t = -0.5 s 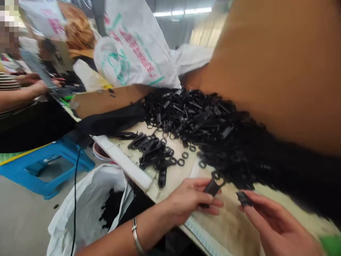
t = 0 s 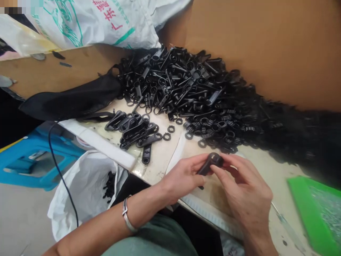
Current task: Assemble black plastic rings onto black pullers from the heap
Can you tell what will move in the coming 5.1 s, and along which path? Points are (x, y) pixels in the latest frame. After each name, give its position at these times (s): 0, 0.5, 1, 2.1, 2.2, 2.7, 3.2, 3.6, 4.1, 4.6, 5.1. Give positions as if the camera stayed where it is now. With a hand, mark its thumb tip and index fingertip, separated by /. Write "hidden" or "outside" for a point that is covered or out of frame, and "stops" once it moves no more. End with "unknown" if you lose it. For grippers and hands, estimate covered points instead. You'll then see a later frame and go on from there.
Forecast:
black plastic ring: (217, 161) (218, 162) (214, 170) hidden hidden hidden hidden hidden hidden hidden hidden
black plastic ring: (167, 137) (167, 137) (167, 137) (172, 140) (182, 140) (226, 171) (230, 162) (227, 180) (222, 171) (213, 168) (212, 168)
black plastic puller: hidden hidden hidden hidden hidden hidden (205, 152) (210, 180) (203, 177) (205, 174) (204, 172)
left hand: (213, 186)/(226, 155) (210, 183)/(226, 158) (214, 169)/(217, 160) (146, 136)/(149, 130) (153, 128)/(151, 130) (166, 101)/(171, 103) (202, 161)/(195, 149) (212, 181)/(219, 168) (211, 197)/(221, 172) (216, 194)/(227, 166) (210, 187)/(220, 159)
right hand: (217, 164)/(219, 157) (215, 166)/(221, 161) (216, 168)/(210, 169) (174, 143)/(175, 147) (183, 144)/(183, 148) (231, 169)/(223, 163) (233, 158)/(226, 152) (227, 175)/(219, 167) (226, 170)/(225, 160) (215, 171)/(211, 159) (214, 172)/(211, 159)

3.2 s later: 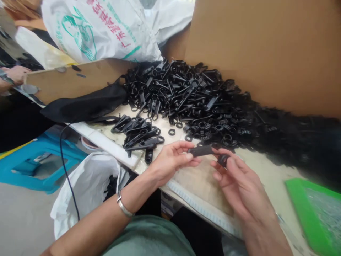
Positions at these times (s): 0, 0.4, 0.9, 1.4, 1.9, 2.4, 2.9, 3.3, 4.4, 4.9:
black plastic ring: (223, 160) (223, 177) (219, 169) (210, 166) (210, 166) (209, 173) hidden hidden hidden hidden
black plastic puller: (201, 151) (206, 175) (200, 175) (203, 173) (202, 170) (204, 174) hidden hidden hidden hidden
black plastic ring: (172, 132) (172, 132) (172, 132) (172, 132) (172, 132) (172, 132) (172, 132) (171, 136) (221, 184) (223, 180)
left hand: (198, 158)/(193, 149) (207, 174)/(214, 166) (207, 192)/(216, 170) (212, 190)/(222, 164) (207, 184)/(215, 158) (207, 178)/(210, 165) (174, 159)/(183, 148) (148, 133)/(148, 134) (170, 95)/(175, 99) (205, 139)/(206, 147)
right hand: (226, 156)/(221, 151) (222, 173)/(216, 166) (221, 169)/(221, 160) (212, 170)/(208, 159) (210, 170)/(208, 159) (209, 172)/(211, 171) (179, 151)/(180, 150) (170, 138)/(168, 140) (221, 190)/(213, 180) unknown

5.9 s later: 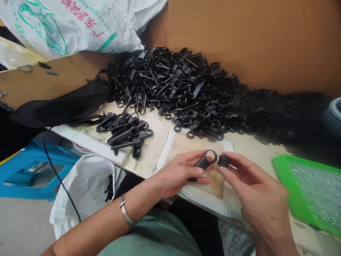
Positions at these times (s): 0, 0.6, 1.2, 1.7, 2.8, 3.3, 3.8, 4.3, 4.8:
black plastic ring: (224, 161) (206, 156) (206, 160) (192, 154) (155, 148) stops
black plastic puller: (204, 162) (198, 161) (195, 164) (183, 155) (144, 149) stops
black plastic ring: (168, 117) (168, 117) (168, 117) (168, 117) (206, 147) (208, 149) (210, 151) (213, 153) (216, 158)
black plastic puller: hidden hidden hidden hidden hidden (144, 86) (196, 155) (190, 163) (189, 154)
left hand: (212, 176)/(215, 155) (200, 172)/(213, 152) (201, 167)/(208, 153) (189, 155)/(194, 147) (161, 112)/(163, 110) (143, 100)/(152, 100) (201, 166)/(208, 157) (195, 160)/(203, 152) (196, 158)/(199, 146)
right hand: (220, 167)/(225, 155) (207, 160)/(208, 156) (208, 163)/(206, 159) (186, 154)/(191, 171) (203, 145)/(202, 142) unknown

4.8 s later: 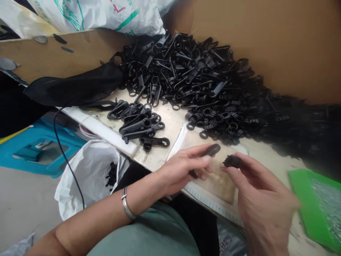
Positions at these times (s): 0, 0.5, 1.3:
black plastic ring: (232, 162) (216, 153) (219, 164)
black plastic puller: (207, 154) (205, 163) (206, 166)
left hand: (217, 160)/(218, 147) (213, 157)/(224, 150) (221, 168)/(214, 152)
right hand: (225, 164)/(237, 154) (216, 156)/(222, 149) (216, 165)/(215, 179)

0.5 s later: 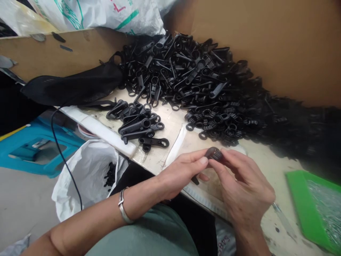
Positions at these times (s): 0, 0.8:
black plastic ring: (215, 154) (224, 166)
left hand: (212, 159)/(224, 152) (221, 170)/(214, 153)
right hand: (215, 157)/(222, 151) (216, 166)/(214, 180)

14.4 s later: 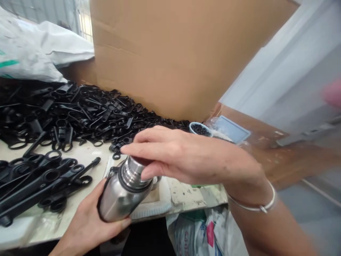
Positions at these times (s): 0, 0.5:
right hand: (136, 173)/(128, 160) (118, 155)/(144, 157)

